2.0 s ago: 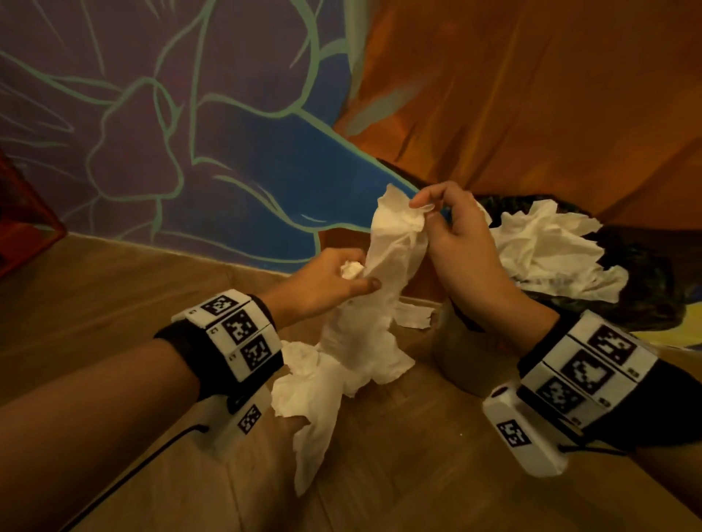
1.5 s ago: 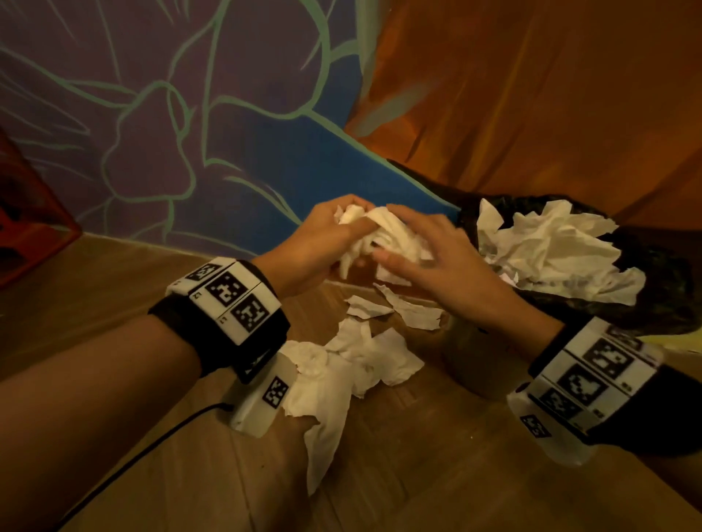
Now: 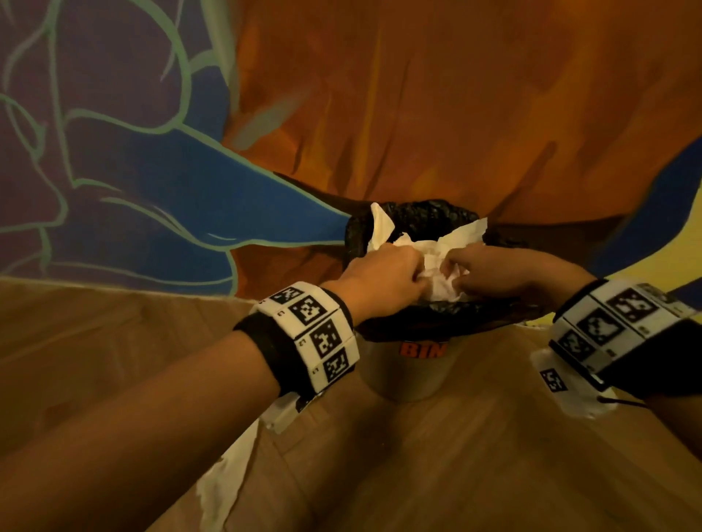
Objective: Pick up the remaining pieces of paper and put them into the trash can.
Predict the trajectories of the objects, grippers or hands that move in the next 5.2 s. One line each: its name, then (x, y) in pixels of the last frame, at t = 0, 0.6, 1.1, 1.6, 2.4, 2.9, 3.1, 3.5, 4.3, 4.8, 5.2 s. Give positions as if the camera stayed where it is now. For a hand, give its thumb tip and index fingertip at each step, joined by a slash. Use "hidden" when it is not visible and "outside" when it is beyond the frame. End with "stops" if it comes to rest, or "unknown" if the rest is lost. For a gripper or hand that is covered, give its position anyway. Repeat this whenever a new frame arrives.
large crumpled white tissue: (437, 274) (421, 267) hidden hidden hidden hidden hidden hidden hidden hidden hidden
long white tissue piece: (227, 477) (227, 477) (227, 477) (217, 463) (215, 314) (328, 218) (358, 225) (398, 246) hidden hidden hidden
white tissue piece: (309, 378) (309, 378) (309, 378) (268, 390) (284, 291) (437, 274) (448, 272) (450, 267) hidden hidden hidden
wide white tissue piece: (232, 383) (232, 383) (232, 383) (232, 383) (232, 383) (232, 383) (232, 383) (232, 383) (232, 383) (249, 424) (265, 319)
narrow white tissue piece: hidden hidden hidden (184, 389) (184, 389) (184, 389) (184, 389) (184, 389) (184, 389) (206, 420) (191, 353)
left hand: (432, 278)/(411, 281) (436, 279)/(410, 287) (329, 256)/(327, 225) (229, 516)/(245, 453) (211, 276)/(220, 285) (330, 243)/(339, 214) (352, 234)/(359, 218) (405, 246)/(399, 240) (204, 362)/(215, 349) (207, 428)/(217, 414) (193, 338)/(184, 346)
right hand: (454, 284)/(440, 277) (429, 291)/(439, 307) (458, 210)/(417, 202) (275, 384)/(262, 384) (281, 286)/(266, 304) (429, 281)/(432, 289) (439, 279)/(427, 276) (439, 260)/(445, 266) (250, 343)/(238, 337) (260, 395)/(257, 386) (284, 283)/(275, 283)

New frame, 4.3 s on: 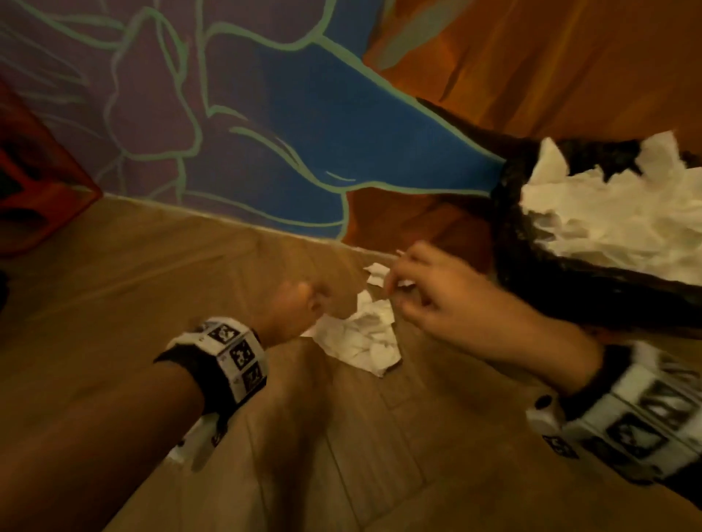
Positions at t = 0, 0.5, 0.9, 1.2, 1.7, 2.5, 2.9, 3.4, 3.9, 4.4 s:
wide white tissue piece: (367, 338) (360, 373) (405, 272) (543, 151) (631, 229) (604, 240) hidden hidden hidden hidden
narrow white tissue piece: (321, 330) (323, 361) (328, 297) (393, 234) (609, 202) hidden hidden hidden hidden hidden
small white paper scrap: (377, 274) (377, 274) (377, 274) (377, 274) (377, 274) (377, 274) (377, 274) (377, 274) (379, 271) (372, 302)
tapered white paper strip: (447, 288) (447, 288) (447, 288) (447, 288) (447, 288) (447, 288) (447, 288) (447, 288) (423, 296) (418, 299)
left hand: (322, 305)/(330, 293) (317, 366)/(324, 354) (315, 279)/(307, 286) (376, 192)/(372, 193) (604, 208)/(600, 170) (562, 216)/(551, 226) (400, 250)/(403, 241) (351, 312)/(356, 307) (392, 300)/(404, 271) (372, 300)/(375, 295)
right hand: (391, 296)/(377, 287) (369, 346)/(364, 336) (423, 233)/(411, 232) (573, 98)/(545, 96) (657, 242)/(631, 243) (615, 266)/(629, 283) (579, 168)/(543, 150) (398, 309)/(392, 298) (423, 320)/(403, 287) (410, 318)/(407, 318)

